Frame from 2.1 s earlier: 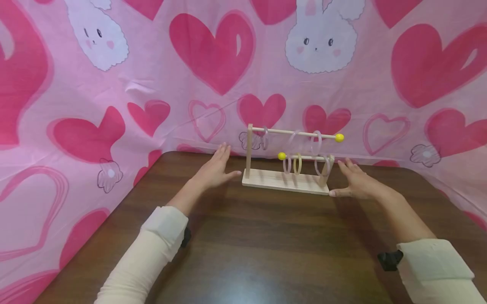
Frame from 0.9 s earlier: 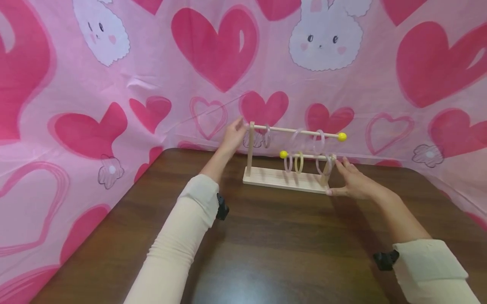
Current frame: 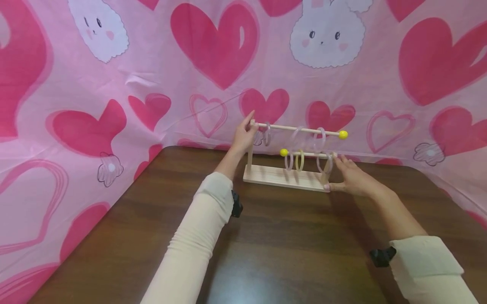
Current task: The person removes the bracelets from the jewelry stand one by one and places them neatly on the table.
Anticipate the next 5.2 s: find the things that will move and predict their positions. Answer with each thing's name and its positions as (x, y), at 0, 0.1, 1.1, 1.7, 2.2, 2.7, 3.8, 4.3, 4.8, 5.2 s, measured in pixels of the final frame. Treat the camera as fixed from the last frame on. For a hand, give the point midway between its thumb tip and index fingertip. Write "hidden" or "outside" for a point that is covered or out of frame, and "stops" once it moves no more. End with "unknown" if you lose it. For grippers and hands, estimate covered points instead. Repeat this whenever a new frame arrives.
right hand: (331, 172) (331, 171) (332, 155) (331, 144) (328, 143) (326, 141) (329, 140) (330, 140) (332, 140) (336, 139)

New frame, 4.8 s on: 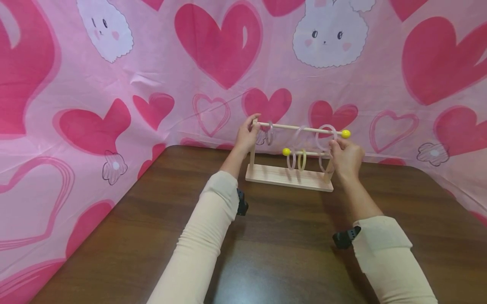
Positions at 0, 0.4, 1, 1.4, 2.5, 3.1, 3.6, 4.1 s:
pale lavender bangle: (326, 137) (329, 137) (340, 136) (343, 137) (332, 144) (323, 144) (319, 144) (312, 144)
right hand: (335, 139) (338, 139) (348, 138) (352, 140) (342, 148) (333, 148) (328, 148) (323, 147)

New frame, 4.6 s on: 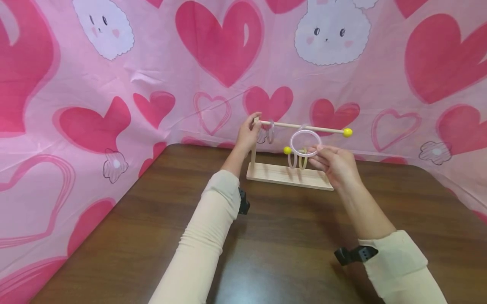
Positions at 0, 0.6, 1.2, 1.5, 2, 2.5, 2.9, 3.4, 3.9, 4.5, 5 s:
pale lavender bangle: (306, 143) (292, 151) (278, 162) (274, 170) (271, 188) (272, 199) (271, 204) (272, 206) (274, 208) stops
right hand: (315, 146) (303, 152) (289, 163) (285, 170) (280, 185) (279, 196) (278, 200) (279, 202) (285, 205) (285, 209) (284, 210)

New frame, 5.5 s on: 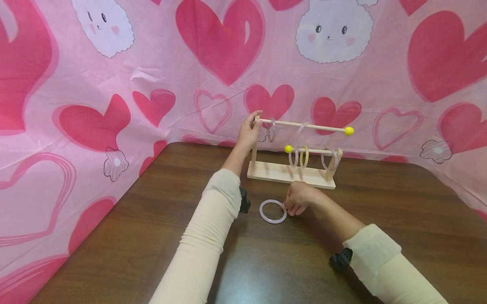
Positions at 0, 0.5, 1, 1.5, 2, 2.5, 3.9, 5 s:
pale pink bangle: (301, 133) (301, 133) (301, 133) (301, 133) (301, 133) (301, 133) (309, 133) (314, 131)
right hand: (285, 210) (286, 206) (289, 191) (296, 173) (301, 153) (304, 144) (305, 136) (321, 135)

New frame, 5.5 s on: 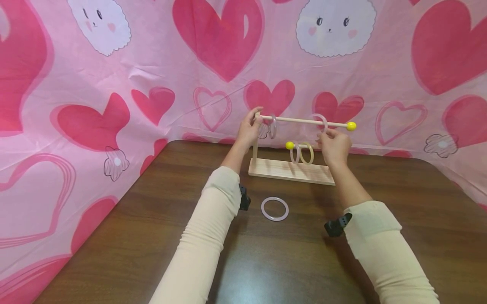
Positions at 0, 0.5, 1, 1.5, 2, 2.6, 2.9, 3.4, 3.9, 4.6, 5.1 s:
pale pink bangle: (317, 127) (316, 125) (316, 125) (321, 124) (326, 124) (333, 125) (338, 126) (347, 126) (351, 127) (347, 135) (346, 141)
right hand: (324, 130) (324, 129) (324, 128) (329, 129) (333, 130) (340, 131) (345, 132) (351, 131) (354, 134) (356, 138) (358, 143)

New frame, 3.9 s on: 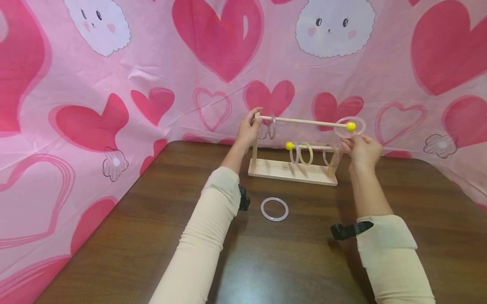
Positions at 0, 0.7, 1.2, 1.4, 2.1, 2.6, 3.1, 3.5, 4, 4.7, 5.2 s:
pale pink bangle: (350, 127) (346, 136) (345, 141) (344, 142) (335, 146) (332, 150) (328, 156) (319, 167) (315, 178) (311, 195) (307, 198)
right hand: (354, 134) (355, 139) (357, 143) (356, 144) (349, 148) (346, 153) (340, 159) (330, 168) (326, 178) (322, 193) (318, 195)

